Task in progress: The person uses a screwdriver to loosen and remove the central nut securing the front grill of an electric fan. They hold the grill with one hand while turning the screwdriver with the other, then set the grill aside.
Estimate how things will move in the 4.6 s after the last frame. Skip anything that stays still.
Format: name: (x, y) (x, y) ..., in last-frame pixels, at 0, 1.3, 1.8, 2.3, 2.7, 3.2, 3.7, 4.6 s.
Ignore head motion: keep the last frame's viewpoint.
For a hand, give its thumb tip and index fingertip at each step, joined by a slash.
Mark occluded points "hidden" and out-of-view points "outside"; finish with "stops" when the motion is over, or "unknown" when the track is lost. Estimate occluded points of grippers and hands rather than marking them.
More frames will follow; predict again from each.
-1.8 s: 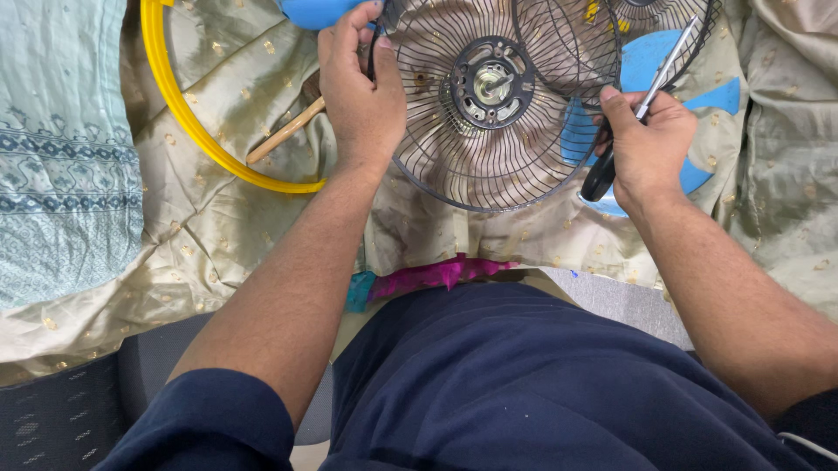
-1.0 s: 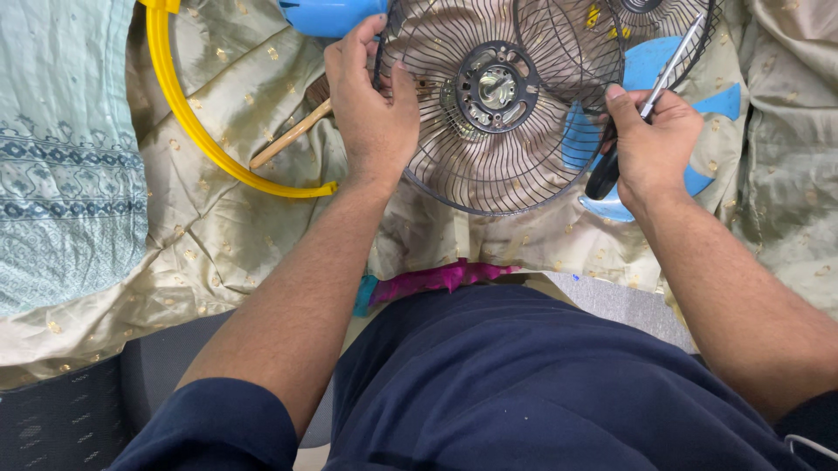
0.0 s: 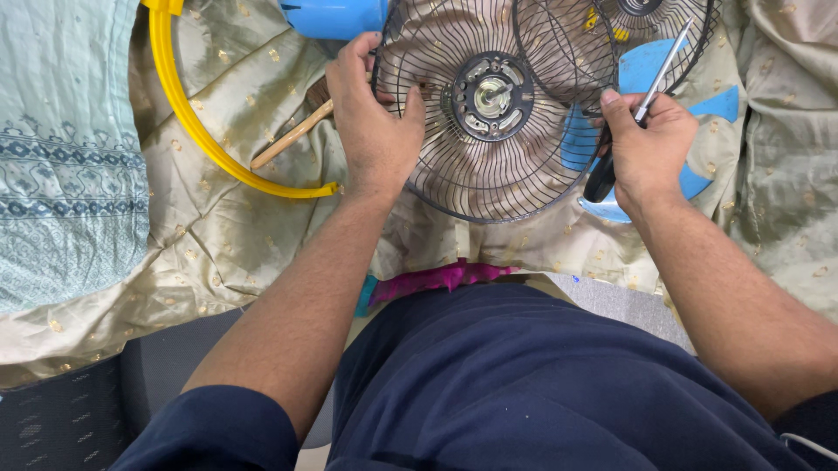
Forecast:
black-handled screwdriver: (639, 115) (639, 110) (646, 95) (657, 102) (693, 92) (585, 99) (574, 97) (571, 83)
left hand: (414, 95)/(374, 34) (418, 98)/(372, 38) (441, 116)/(373, 54) (459, 132)/(459, 52) (480, 143)/(464, 59) (479, 151)/(461, 64) (480, 155)/(460, 67) (486, 149)/(468, 59)
right hand: (606, 95)/(611, 107) (605, 89)/(610, 101) (608, 74)/(620, 76) (625, 80)/(638, 75) (665, 60)/(677, 53) (551, 93)/(551, 89) (536, 100)/(535, 93) (536, 86)/(532, 78)

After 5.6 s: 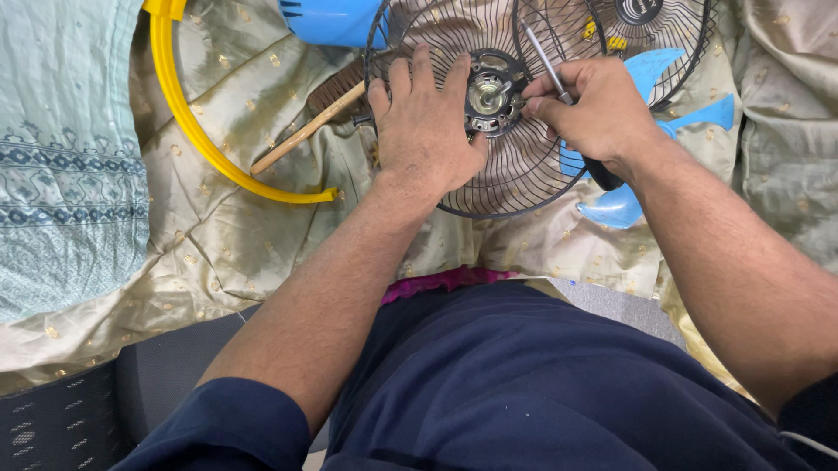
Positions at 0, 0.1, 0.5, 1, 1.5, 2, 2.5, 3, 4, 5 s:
black wire fan grill with open hub: (490, 93) (490, 93) (488, 97) (489, 101) (496, 113) stops
black-handled screwdriver: (567, 99) (561, 104) (549, 107) (554, 105) (557, 88) (554, 86) (552, 81) (555, 80) (557, 82) (531, 65)
left hand: (475, 142)/(458, 55) (474, 143)/(456, 56) (472, 142)/(434, 60) (470, 148)/(448, 67) (472, 162)/(461, 82) (452, 150)/(472, 68) (483, 159)/(467, 75) (476, 161)/(476, 76) (475, 162)/(474, 74) (473, 156)/(472, 70)
right hand: (531, 111)/(529, 104) (524, 114)/(523, 108) (520, 115)/(522, 106) (527, 108)/(537, 110) (528, 88)/(533, 88) (525, 84)/(533, 86) (521, 80)/(526, 83) (526, 78)/(533, 86) (527, 84)/(532, 84) (503, 59)/(523, 79)

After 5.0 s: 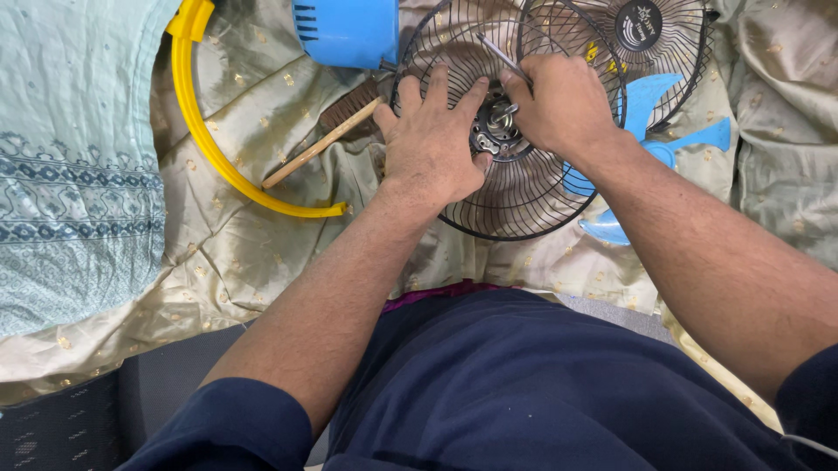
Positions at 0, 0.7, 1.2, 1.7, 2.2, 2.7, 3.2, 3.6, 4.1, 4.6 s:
black-handled screwdriver: (534, 81) (542, 95) (544, 96) (543, 93) (545, 94) (543, 98) (541, 95) (551, 95) (578, 91) (558, 98)
left hand: (478, 169)/(478, 86) (457, 148)/(428, 61) (411, 90)/(445, 115) (394, 82)/(419, 72) (395, 81)/(409, 68) (407, 93)/(421, 78) (418, 100)/(425, 74) (414, 100)/(422, 78) (410, 96)/(422, 80) (409, 95)/(423, 79)
right hand: (508, 75)/(526, 95) (517, 101)/(539, 102) (517, 96)/(533, 98) (520, 93)/(543, 98) (525, 100)/(535, 97) (526, 100)/(542, 106) (524, 97)/(536, 101) (535, 102)/(543, 100) (550, 96)/(553, 86) (536, 104)/(541, 100)

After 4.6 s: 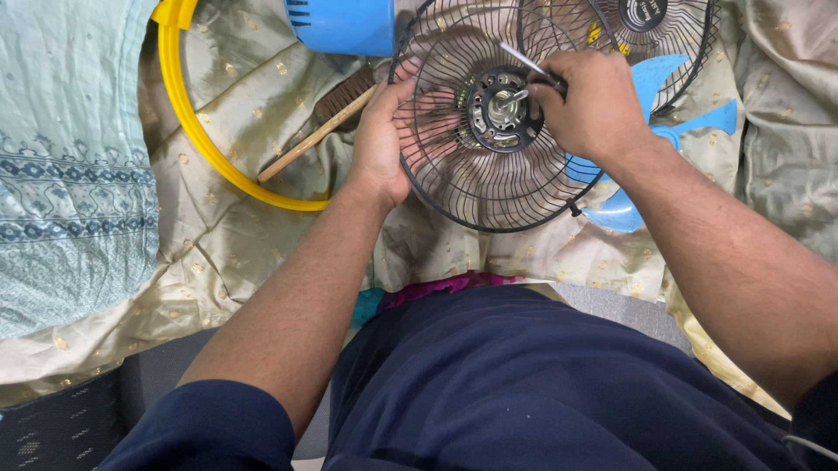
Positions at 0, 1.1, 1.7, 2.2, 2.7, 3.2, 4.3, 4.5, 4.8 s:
black-handled screwdriver: (558, 84) (551, 89) (552, 86) (553, 92) (543, 82) (642, 54) (620, 71) (611, 75) (609, 74)
left hand: (405, 83)/(419, 66) (404, 85)/(416, 66) (405, 85)/(418, 65) (402, 84)/(424, 78) (405, 88)/(418, 69) (397, 85)/(435, 95) (389, 75)/(436, 95) stops
right hand: (535, 91)/(540, 87) (530, 97)/(540, 89) (515, 78)/(543, 87) (527, 100)/(529, 84) (520, 81)/(545, 95) (624, 79)/(628, 7) (687, 71)/(716, 42) (682, 78)/(705, 57) (685, 82)/(703, 67)

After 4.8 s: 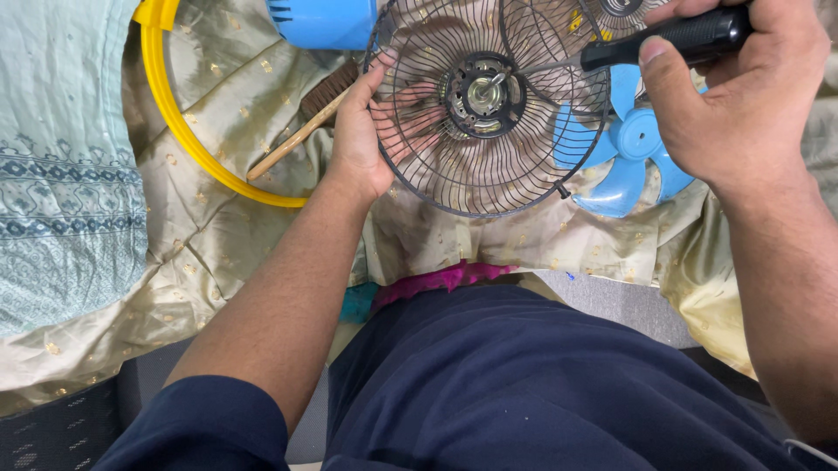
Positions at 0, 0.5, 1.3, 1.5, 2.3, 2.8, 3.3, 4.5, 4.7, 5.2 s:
black-handled screwdriver: (596, 55) (590, 56) (586, 58) (577, 51) (595, 33) (599, 34) (577, 39) (554, 37) (556, 37) (566, 33)
left hand: (375, 64)/(425, 86) (376, 68)/(423, 85) (375, 71)/(411, 76) (377, 69)/(424, 87) (383, 61)/(427, 77) (389, 58)/(430, 75) (396, 91)/(385, 41) (380, 109)/(363, 54) (367, 78)/(369, 50) (380, 112)/(367, 50)
right hand: (674, 61)/(691, 44) (657, 55)/(690, 37) (635, 59)/(666, 34) (612, 44)/(652, 22) (641, 19)/outside (647, 33)/(718, 7) (625, 49)/outside (591, 42)/outside (597, 37)/(667, 29) (607, 34)/(657, 4)

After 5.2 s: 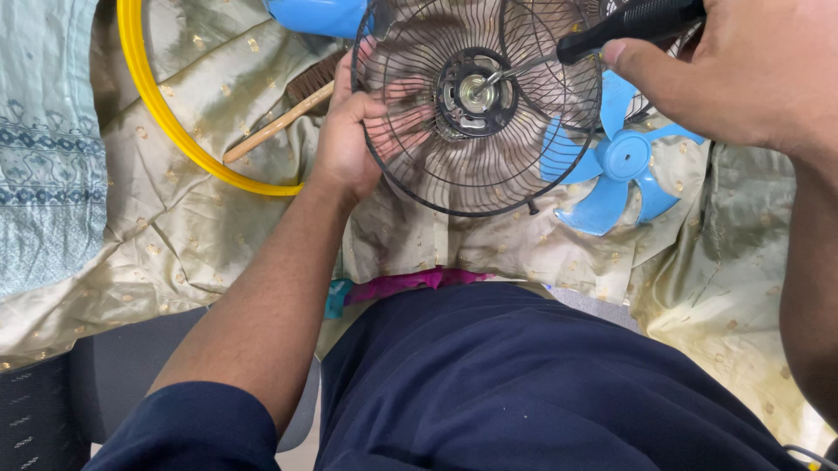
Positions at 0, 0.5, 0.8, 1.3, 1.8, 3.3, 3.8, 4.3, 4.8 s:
left hand: (379, 107)/(369, 43) (379, 97)/(372, 34) (380, 101)/(373, 39) (373, 99)/(369, 42) (373, 97)/(371, 41) (380, 92)/(380, 39) stops
right hand: (612, 53)/(660, 30) (609, 50)/(663, 52) (616, 60)/(684, 55) (606, 53)/(650, 18) (604, 62)/(626, 48) (605, 50)/(649, 35) (605, 51)/(645, 32) (595, 42)/(658, 37) (601, 38)/(654, 47)

